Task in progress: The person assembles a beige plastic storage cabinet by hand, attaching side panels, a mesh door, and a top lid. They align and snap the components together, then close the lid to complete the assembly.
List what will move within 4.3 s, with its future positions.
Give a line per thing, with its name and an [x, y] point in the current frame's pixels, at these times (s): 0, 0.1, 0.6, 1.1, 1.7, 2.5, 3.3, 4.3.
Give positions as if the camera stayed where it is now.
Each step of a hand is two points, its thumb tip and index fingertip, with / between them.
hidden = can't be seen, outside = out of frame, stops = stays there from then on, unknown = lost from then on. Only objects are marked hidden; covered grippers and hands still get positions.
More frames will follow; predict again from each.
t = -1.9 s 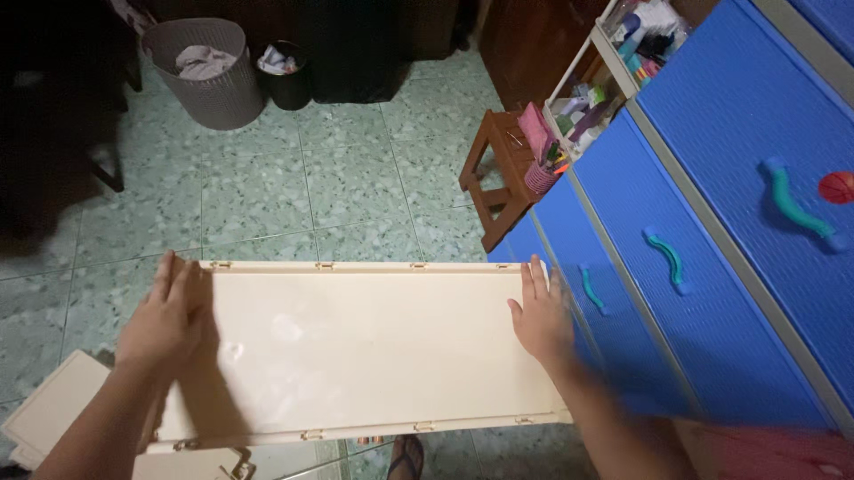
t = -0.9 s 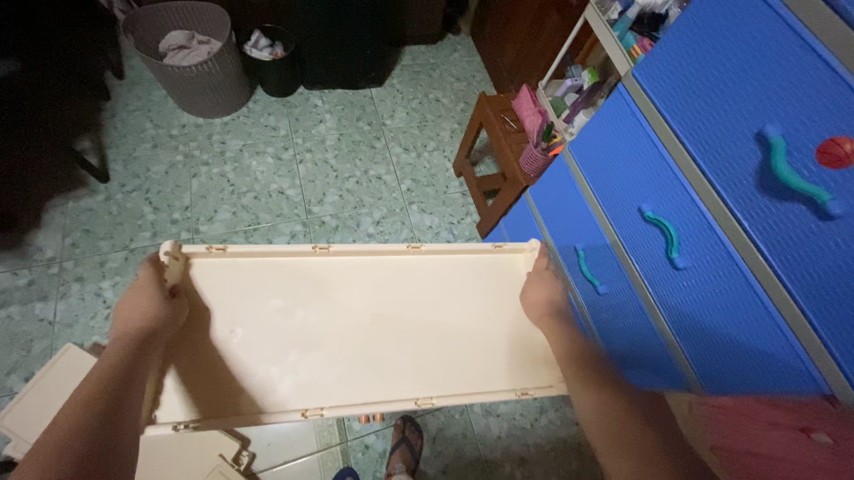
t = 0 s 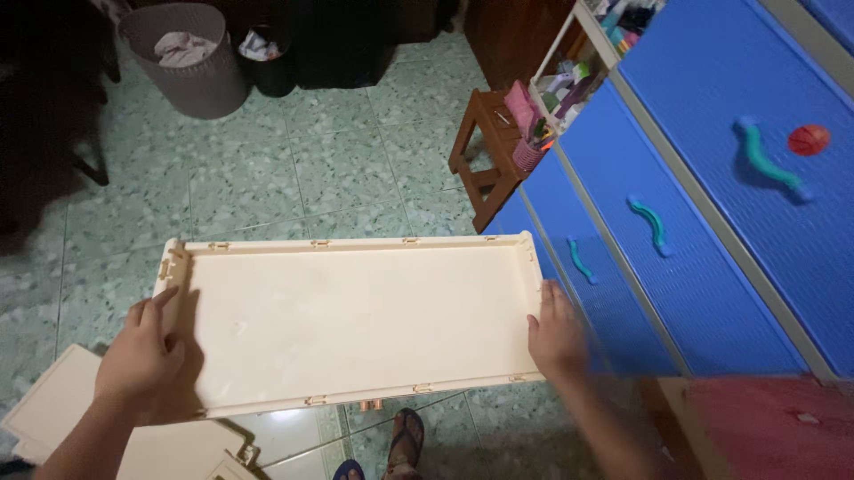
left hand: [175, 342]/[168, 290] [176, 339]/[170, 286] [223, 353]/[209, 311] [269, 344]/[234, 303] [356, 354]/[348, 319] [329, 272]/[316, 240] [331, 410]/[334, 374] outside
right hand: [530, 318]/[551, 282] [528, 320]/[536, 286] [507, 344]/[512, 311] [471, 356]/[481, 317] [412, 371]/[413, 339] [430, 283]/[446, 239] [351, 416]/[346, 382] outside

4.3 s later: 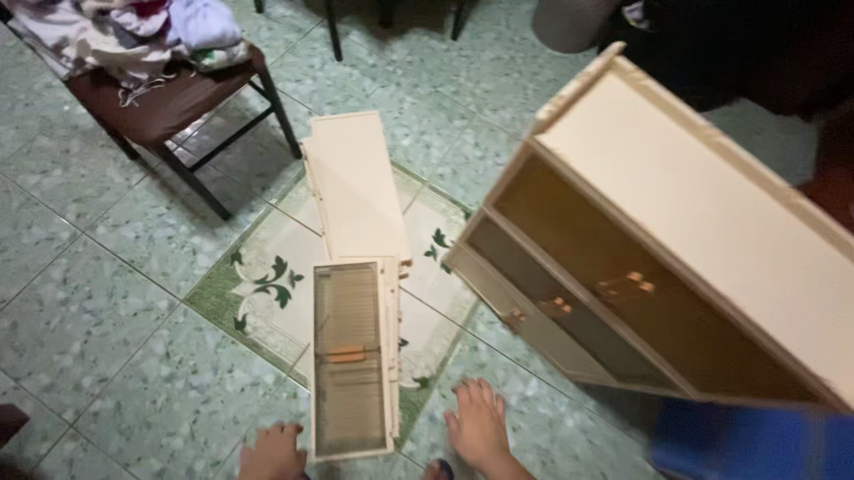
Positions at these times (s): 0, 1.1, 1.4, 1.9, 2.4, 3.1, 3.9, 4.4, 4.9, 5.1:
small beige side panel: hidden hidden [371, 341] [443, 355] [479, 356] [720, 356] [637, 184] [602, 165] [613, 158] [610, 164]
small beige side panel: hidden hidden hidden [451, 417] [471, 431] [668, 437] [651, 284] [624, 265] [666, 254] [666, 254]
translucent ribbed door panel with orange handles: [350, 357] [322, 348] [313, 347] [330, 342] [408, 328] stops
left hand: [303, 457]/[297, 430] [294, 346]/[298, 356] [284, 341]/[291, 356] [306, 343]/[298, 359] [399, 349]/[402, 347] [600, 355]/[595, 307] [558, 174]/[556, 171] [537, 147]/[536, 148] [538, 147]/[533, 142] [542, 147]/[538, 137]
right hand: [448, 418]/[455, 390] [384, 338]/[391, 335] [377, 341]/[382, 335] [477, 364]/[481, 358] [528, 387]/[528, 378] [774, 412]/[753, 388] [694, 257]/[681, 256] [686, 265]/[713, 275] [638, 205]/[632, 205] [628, 210]/[629, 212]

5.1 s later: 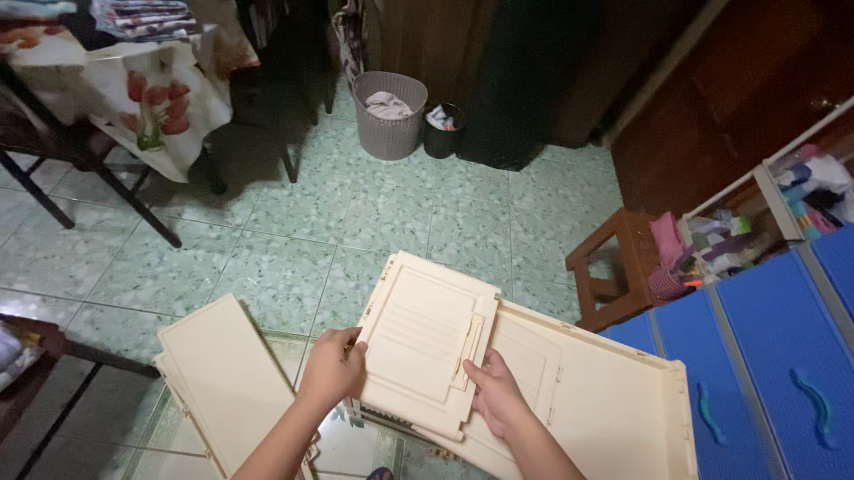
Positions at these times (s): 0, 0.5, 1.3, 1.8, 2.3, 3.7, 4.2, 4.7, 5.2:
small beige side panel: [423, 341] [420, 343] [422, 339] [425, 342] [432, 340] [451, 317] stops
small beige side panel: [520, 373] [520, 373] [520, 373] [520, 373] [520, 373] [609, 386] [591, 377] [599, 379] [590, 381]
left hand: [362, 343]/[357, 328] [356, 351]/[358, 335] [356, 346]/[355, 329] [353, 341]/[382, 296] [366, 341]/[382, 292] [572, 376]/[545, 357] [547, 371]/[521, 349] [555, 366]/[537, 349] [539, 369]/[516, 348]
right hand: [465, 360]/[473, 347] [465, 359]/[476, 351] [469, 353]/[475, 348] [465, 355]/[469, 350] [472, 360]/[485, 348] [652, 410]/[641, 404] [648, 421]/[652, 405] [655, 401]/[648, 396] [653, 398]/[642, 398]

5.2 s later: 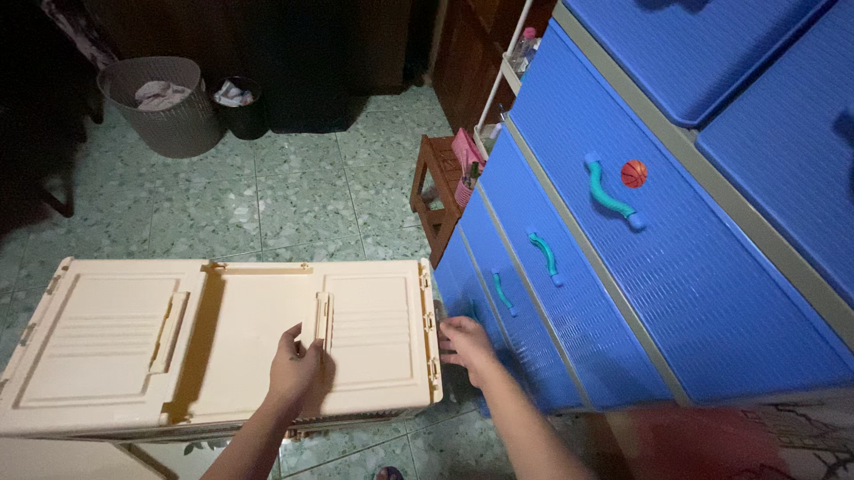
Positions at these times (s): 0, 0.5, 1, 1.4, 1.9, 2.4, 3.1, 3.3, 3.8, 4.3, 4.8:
small beige side panel: [107, 341] [107, 341] [107, 341] [107, 341] [107, 341] [107, 341] [109, 344] [101, 331] [43, 338] [68, 328] [102, 317]
small beige side panel: [374, 333] [378, 334] [377, 331] [381, 336] [415, 316] [451, 308] [421, 355] stops
left hand: [319, 342]/[300, 328] [323, 342]/[310, 327] [327, 341]/[304, 326] [327, 340]/[310, 326] [413, 314]/[394, 279] [400, 338]/[389, 303] [193, 367]/[162, 318] [144, 358]/[127, 301] outside/[42, 311] outside/[24, 298] [1, 335]/[19, 291]
right hand: [443, 324]/[440, 326] [438, 323]/[437, 327] [431, 335]/[439, 326] [435, 330]/[453, 311] [427, 265]/[446, 243] [445, 278]/[470, 242] [276, 332]/[293, 278] [253, 342]/[272, 293] [238, 345]/[261, 301] [238, 344]/[262, 302] [233, 346]/[254, 303]

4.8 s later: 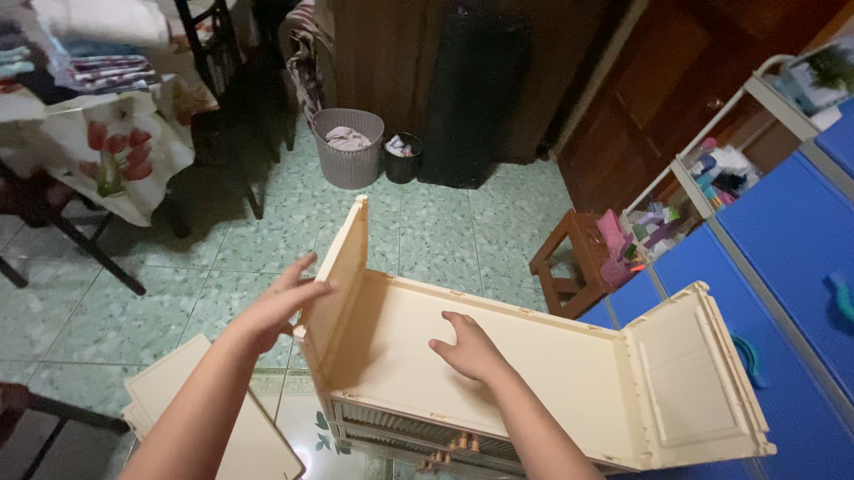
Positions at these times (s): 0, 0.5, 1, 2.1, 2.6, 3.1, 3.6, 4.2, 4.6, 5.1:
small beige side panel: [336, 293] [372, 264] [372, 264] [372, 264] [372, 264] [372, 264] [372, 264] [372, 264] [372, 264] [324, 253]
long beige embossed back panel: hidden hidden hidden hidden outside outside outside [510, 474] [527, 394] [499, 343]
left hand: [328, 287]/[312, 258] [208, 428]/[215, 417] outside outside outside outside outside [461, 476]/[486, 459] [474, 367]/[474, 345] [361, 245]/[359, 212]
right hand: [434, 345]/[447, 314] [414, 408]/[411, 369] outside outside outside outside outside [596, 463]/[559, 435] [604, 392]/[575, 376] [560, 333]/[551, 320]

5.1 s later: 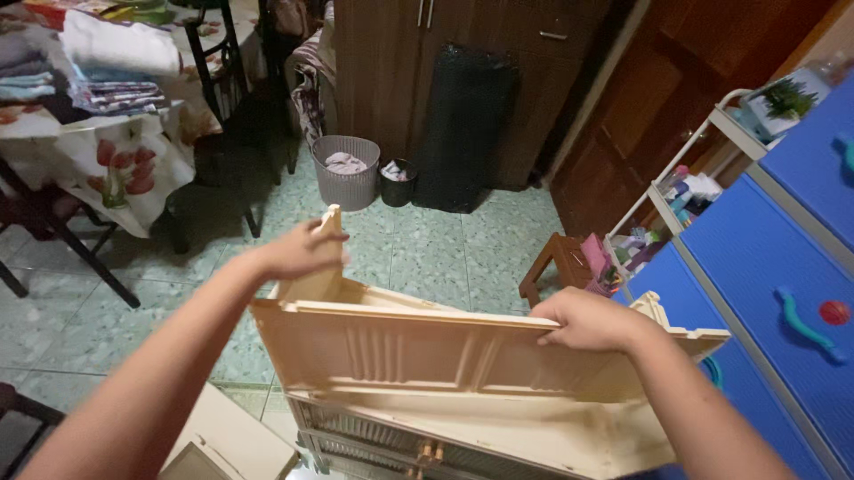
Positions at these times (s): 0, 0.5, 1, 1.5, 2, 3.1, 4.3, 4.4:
small beige side panel: [315, 269] [298, 307] [285, 298] [296, 308] [301, 313] [270, 310] [270, 300] [270, 299]
small beige side panel: [643, 420] [643, 420] [643, 420] [643, 420] [643, 420] [626, 368] stops
long beige embossed back panel: [480, 356] [494, 309] [478, 276] [475, 266] [478, 273] [464, 285] [461, 276] [462, 276]
left hand: [347, 258]/[347, 227] [327, 232]/[336, 215] [316, 189]/[332, 208] [341, 219]/[334, 209] [341, 220]/[343, 202] [338, 227]/[336, 220] [331, 223]/[331, 217] [330, 222]/[330, 217]
right hand: [542, 345]/[534, 332] [546, 298]/[537, 287] [523, 273]/[519, 262] [523, 265]/[519, 253] [517, 268]/[511, 257] [605, 335]/[628, 271] [585, 292]/[587, 285] [585, 292]/[586, 284]

